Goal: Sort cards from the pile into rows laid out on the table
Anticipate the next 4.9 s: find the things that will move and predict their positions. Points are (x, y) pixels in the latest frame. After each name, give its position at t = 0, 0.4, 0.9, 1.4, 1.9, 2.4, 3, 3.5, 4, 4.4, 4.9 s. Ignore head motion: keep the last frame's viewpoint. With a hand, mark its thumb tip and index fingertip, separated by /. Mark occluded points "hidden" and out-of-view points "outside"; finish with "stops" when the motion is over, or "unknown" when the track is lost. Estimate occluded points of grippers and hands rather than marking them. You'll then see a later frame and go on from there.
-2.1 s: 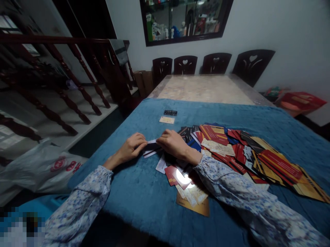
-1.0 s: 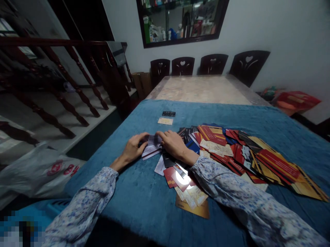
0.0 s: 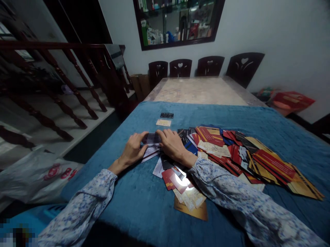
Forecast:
pale lavender card: (152, 139) (155, 133) (169, 121) (177, 116) (179, 116) (180, 116) (180, 116) (180, 116) (180, 116) (181, 116) (183, 116)
left hand: (146, 144)/(149, 133) (149, 138)/(152, 128) (164, 127)/(167, 116) (172, 121)/(175, 114) (174, 120)/(176, 116) (175, 120)/(177, 116) (175, 120)/(176, 118) (175, 120)/(177, 116) (175, 119)/(177, 117) (175, 118)/(177, 121) (175, 118)/(178, 121)
right hand: (160, 140)/(155, 132) (164, 134)/(159, 127) (178, 125)/(174, 118) (184, 121)/(183, 117) (186, 120)/(185, 117) (186, 120)/(185, 117) (186, 120)/(185, 118) (185, 119)/(186, 118) (186, 119)/(185, 118) (186, 119)/(185, 118) (191, 116)/(188, 115)

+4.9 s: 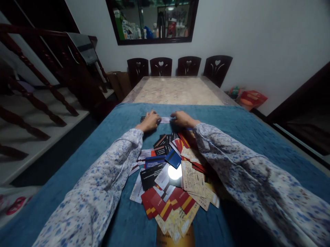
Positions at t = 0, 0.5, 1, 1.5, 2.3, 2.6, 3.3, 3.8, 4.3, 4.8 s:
dark red card with white text: hidden hidden hidden hidden (185, 143) (186, 144) (187, 142) (187, 139) (185, 137) (184, 136)
left hand: (157, 123)/(160, 126) (162, 125)/(169, 121) (180, 138)/(186, 132) (181, 142)/(186, 138) (180, 149)/(182, 148) (180, 149)/(183, 149) (178, 142)/(184, 143) (176, 140)/(184, 138) (176, 139)/(183, 131) (175, 139)/(183, 132)
right hand: (174, 120)/(170, 118) (180, 123)/(176, 119) (187, 139)/(188, 135) (185, 148)/(190, 145) (188, 151)/(188, 148) (191, 149)/(191, 150) (196, 141)/(194, 144) (199, 138)/(190, 135) (197, 138)/(188, 132) (194, 141)/(187, 131)

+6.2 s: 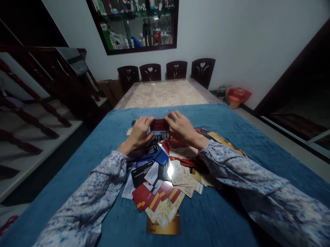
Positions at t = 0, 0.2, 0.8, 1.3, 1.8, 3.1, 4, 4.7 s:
dark red card with white text: (159, 125) (155, 124) (151, 128) stops
left hand: (153, 130)/(155, 120) (149, 130)/(151, 119) (146, 133)/(149, 127) (146, 135)/(149, 132) (146, 134)/(149, 133) (166, 135)/(164, 136) (176, 147)/(174, 147) (192, 134)/(191, 134)
right hand: (167, 126)/(164, 120) (162, 126)/(159, 120) (158, 131)/(157, 127) (157, 133)/(157, 129) (158, 133)/(158, 131) (164, 130)/(167, 129) (175, 146)/(174, 143) unknown

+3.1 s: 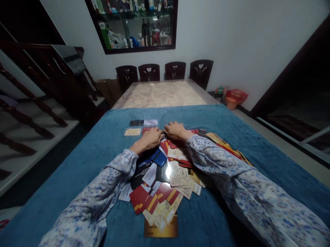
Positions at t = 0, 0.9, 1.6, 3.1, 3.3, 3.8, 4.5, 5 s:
pile of assorted cards: (173, 171) (173, 175) (177, 174) (183, 178) stops
left hand: (164, 135)/(162, 137) (174, 147)/(172, 148) (190, 135)/(190, 134) (190, 141)/(193, 139) (199, 142)/(204, 139) (211, 145)/(214, 144) (199, 146)/(200, 148) (200, 144)/(200, 147)
right hand: (163, 130)/(165, 130) (174, 147)/(173, 144) unknown

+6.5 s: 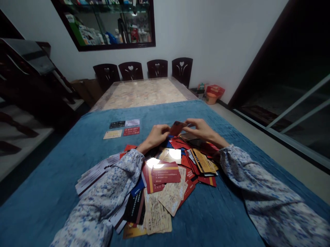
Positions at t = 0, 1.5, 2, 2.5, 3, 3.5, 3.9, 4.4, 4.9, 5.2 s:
gold card with dark stripe: (177, 128) (153, 130) (154, 130) (148, 121) stops
left hand: (168, 133)/(172, 134) (149, 133)/(152, 128) (151, 135)/(152, 128) (144, 128)/(147, 121) (143, 125)/(143, 122) (144, 125)/(144, 124) (144, 125)/(146, 121) (144, 125)/(147, 122) (144, 124)/(147, 123) (149, 125)/(152, 121)
right hand: (182, 128)/(182, 129) (162, 132)/(156, 126) (160, 132)/(157, 126) (156, 125)/(154, 119) (153, 123)/(152, 118) (154, 124)/(154, 120) (153, 124)/(154, 121) (154, 123)/(153, 122) (160, 120)/(157, 116) (166, 120)/(163, 117)

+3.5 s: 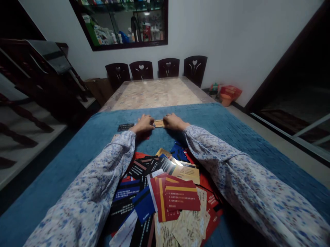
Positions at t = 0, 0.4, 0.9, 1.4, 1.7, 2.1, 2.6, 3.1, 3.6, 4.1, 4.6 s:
left hand: (153, 128)/(153, 127) (153, 129)/(156, 124) (153, 128)/(157, 125) (154, 128)/(158, 126) (159, 129)/(163, 125) (165, 136)/(169, 131) (175, 144)/(179, 142) (183, 156)/(189, 157) (192, 166)/(190, 166) (186, 165)/(183, 164) (185, 160)/(180, 162)
right hand: (164, 127)/(164, 124) (164, 127)/(164, 124) (164, 126)/(164, 125) (172, 124)/(169, 119) (179, 125)/(176, 121) (186, 132)/(182, 130) (188, 141)/(184, 140) (191, 150)/(188, 153) (193, 158)/(186, 158) (193, 162)/(184, 154) (190, 162)/(184, 155)

